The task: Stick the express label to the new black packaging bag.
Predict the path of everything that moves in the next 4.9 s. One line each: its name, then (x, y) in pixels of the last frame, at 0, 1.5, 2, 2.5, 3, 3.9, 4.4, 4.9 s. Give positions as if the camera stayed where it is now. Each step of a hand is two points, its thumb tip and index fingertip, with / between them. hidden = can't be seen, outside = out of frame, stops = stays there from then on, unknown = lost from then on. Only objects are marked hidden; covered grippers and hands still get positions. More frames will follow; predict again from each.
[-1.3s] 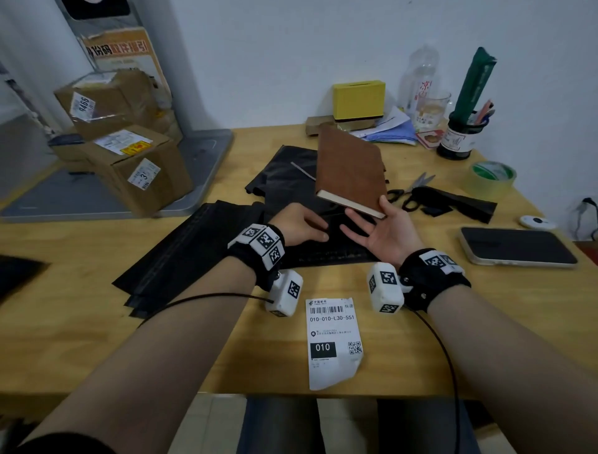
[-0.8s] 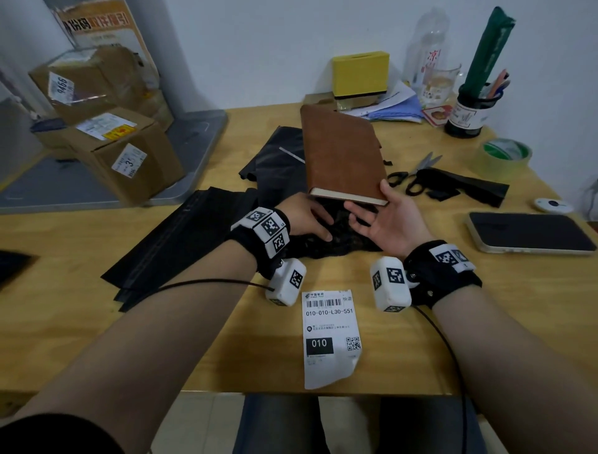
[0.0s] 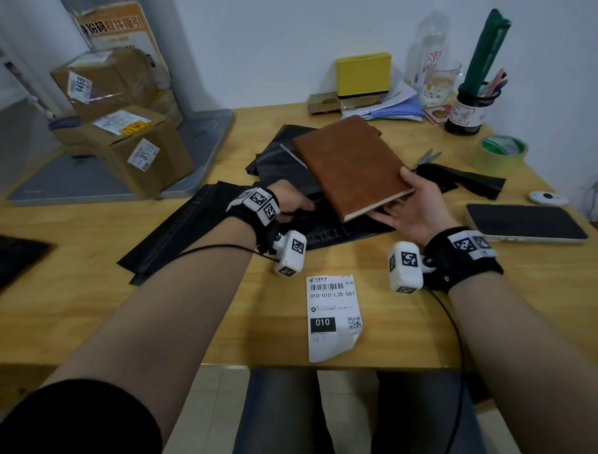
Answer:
brown leather notebook: (353, 167) (369, 230) (366, 209) (353, 208) (325, 227) (319, 237) stops
black plastic mailing bag: (297, 183) (331, 159) (327, 155) (327, 160) (325, 175) (312, 185) stops
left hand: (316, 208)/(307, 209) (313, 177)/(293, 179) (314, 179)/(311, 174) (318, 179)/(315, 174) (320, 200)/(317, 202) (274, 227)/(265, 228) (274, 225)/(271, 229) (274, 226)/(271, 230)
right hand: (396, 170)/(383, 173) (417, 188)/(409, 198) (420, 188)/(420, 198) (391, 200)/(395, 204) (352, 218)/(356, 229) (366, 210)/(386, 216) (367, 215)/(377, 217) (359, 208)/(373, 209)

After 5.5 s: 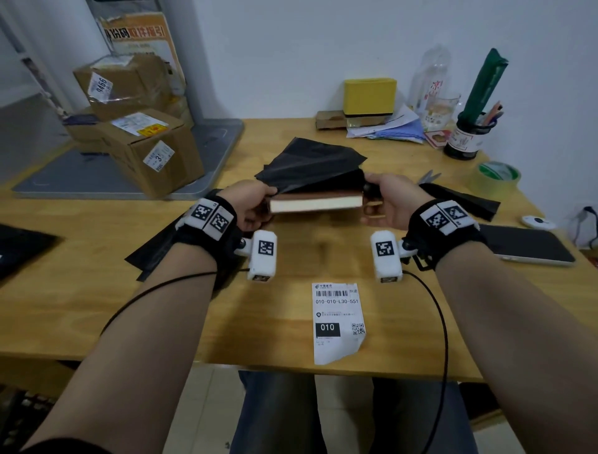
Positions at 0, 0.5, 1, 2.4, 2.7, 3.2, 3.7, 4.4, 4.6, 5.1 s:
black plastic mailing bag: (313, 170) (317, 140) (327, 123) (327, 173) (328, 181) (325, 171) (326, 179) stops
left hand: (275, 191)/(274, 201) (260, 121)/(271, 115) (263, 51)/(261, 46) (287, 181)/(292, 190) (287, 213)/(289, 219) (292, 209)/(294, 213) (294, 214)/(298, 211) (295, 216)/(300, 216) (295, 216)/(300, 218) (297, 208)/(297, 219)
right hand: (363, 176)/(361, 189) (382, 97)/(368, 107) (403, 12)/(382, 36) (373, 151)/(385, 170) (382, 139)/(396, 160) (306, 181)/(303, 195) (301, 203)/(297, 213) (298, 210)/(296, 215) stops

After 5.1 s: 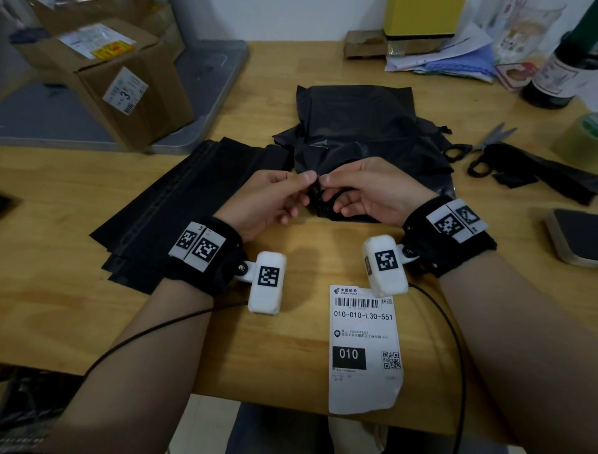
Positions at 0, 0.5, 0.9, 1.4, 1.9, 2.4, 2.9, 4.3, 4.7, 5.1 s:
black plastic mailing bag: (361, 141) (361, 142) (360, 142) (355, 133) (361, 144) (369, 159) (376, 149) (366, 156) (367, 153) (366, 146)
clear adhesive backing strip: hidden (318, 186) (318, 184) (332, 166) (411, 174) hidden hidden hidden hidden hidden
left hand: (314, 177)/(314, 192) (300, 183)/(297, 192) (310, 184)/(309, 197) (311, 183)/(308, 196) (309, 184)/(309, 194) (291, 192)/(288, 188) (285, 184)/(286, 191) (273, 188)/(288, 180) (276, 180)/(287, 176) (271, 174)/(279, 174)
right hand: (320, 180)/(317, 185) (324, 179)/(321, 184) (325, 175)/(323, 185) (346, 151)/(341, 161) (429, 128)/(429, 137) (430, 185)/(442, 207) (457, 154)/(461, 182) (468, 191)/(454, 150) (454, 201)/(425, 177) (439, 176)/(436, 183)

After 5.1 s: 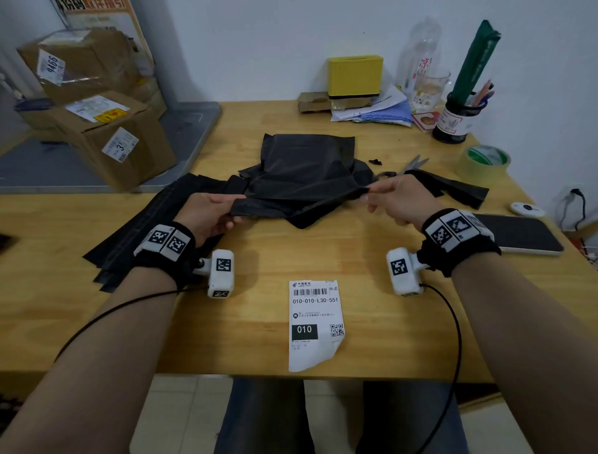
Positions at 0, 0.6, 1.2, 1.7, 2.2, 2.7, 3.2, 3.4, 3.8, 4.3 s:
black plastic mailing bag: (306, 174) (304, 188) (302, 181) (302, 184) (300, 187) (300, 190) (295, 180) stops
clear adhesive backing strip: hidden hidden (382, 204) hidden hidden hidden (341, 178) (327, 194) (302, 220) (302, 216)
left hand: (240, 201)/(247, 201) (242, 222)/(248, 221) (245, 215)/(245, 218) (245, 219)/(238, 225) (244, 229)/(224, 227) (243, 233)/(224, 231) (282, 177)/(288, 198) (296, 181)/(308, 193) (296, 197)/(307, 210) (296, 195)/(305, 210)
right hand: (365, 193)/(363, 198) (370, 222)/(362, 223) (359, 221)/(380, 234) (358, 220)/(385, 231) (354, 226)/(385, 229) (354, 231)/(383, 232) (330, 148)/(330, 170) (320, 156)/(322, 171) (315, 182)/(321, 194) (314, 186)/(318, 199)

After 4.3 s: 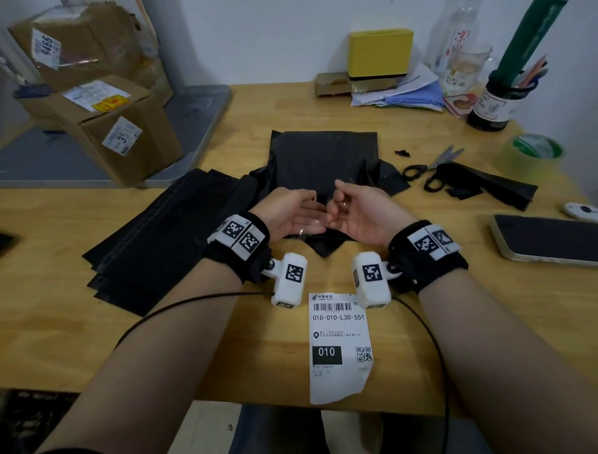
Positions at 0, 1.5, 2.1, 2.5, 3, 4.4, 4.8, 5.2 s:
clear adhesive backing strip: (322, 217) (329, 189) (326, 179) (324, 191) (342, 197) (329, 195) (333, 204) (357, 213)
left hand: (315, 193)/(325, 210) (267, 200)/(280, 210) (285, 203)/(306, 215) (286, 202)/(306, 214) (289, 199)/(305, 214) (289, 201)/(305, 214) (296, 214)/(305, 222) (306, 246)/(307, 269)
right hand: (336, 183)/(341, 198) (320, 190)/(326, 207) (313, 181)/(312, 200) (313, 199)/(312, 218) (377, 201)/(377, 223) (323, 201)/(319, 224) (374, 208)/(371, 222) (359, 238)/(368, 253)

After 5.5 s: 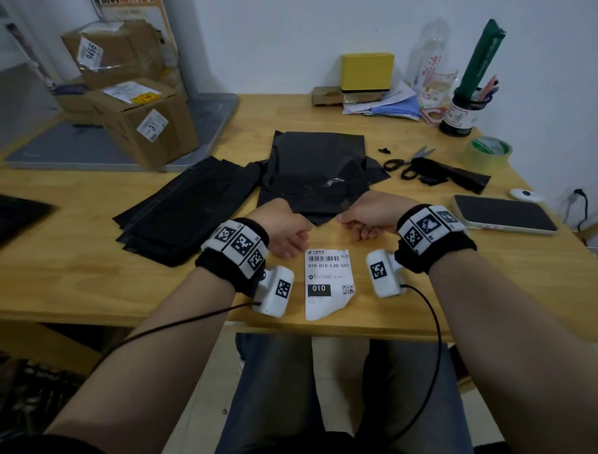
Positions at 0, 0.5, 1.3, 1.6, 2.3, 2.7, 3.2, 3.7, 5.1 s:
white express label: (329, 283) (329, 283) (329, 283) (329, 283) (329, 283) (331, 277) (340, 212) (326, 140) (318, 151)
clear adhesive backing strip: (339, 189) (335, 184) (334, 183) (334, 184) (333, 184) (334, 183) (379, 207) (361, 184) hidden
left hand: (311, 226)/(304, 240) (308, 245)/(301, 249) (313, 246)/(303, 244) (313, 250)/(297, 244) (314, 248)/(300, 246) (321, 231)/(317, 238) (328, 171)/(329, 179) (314, 113)/(310, 116) (310, 143)/(299, 142)
right hand: (336, 218)/(344, 229) (335, 218)/(343, 230) (334, 219)/(342, 231) (334, 218)/(342, 232) (340, 221)/(344, 233) (338, 213)/(344, 233) (363, 169)/(355, 203) (336, 150)/(340, 174) (328, 164)/(332, 177)

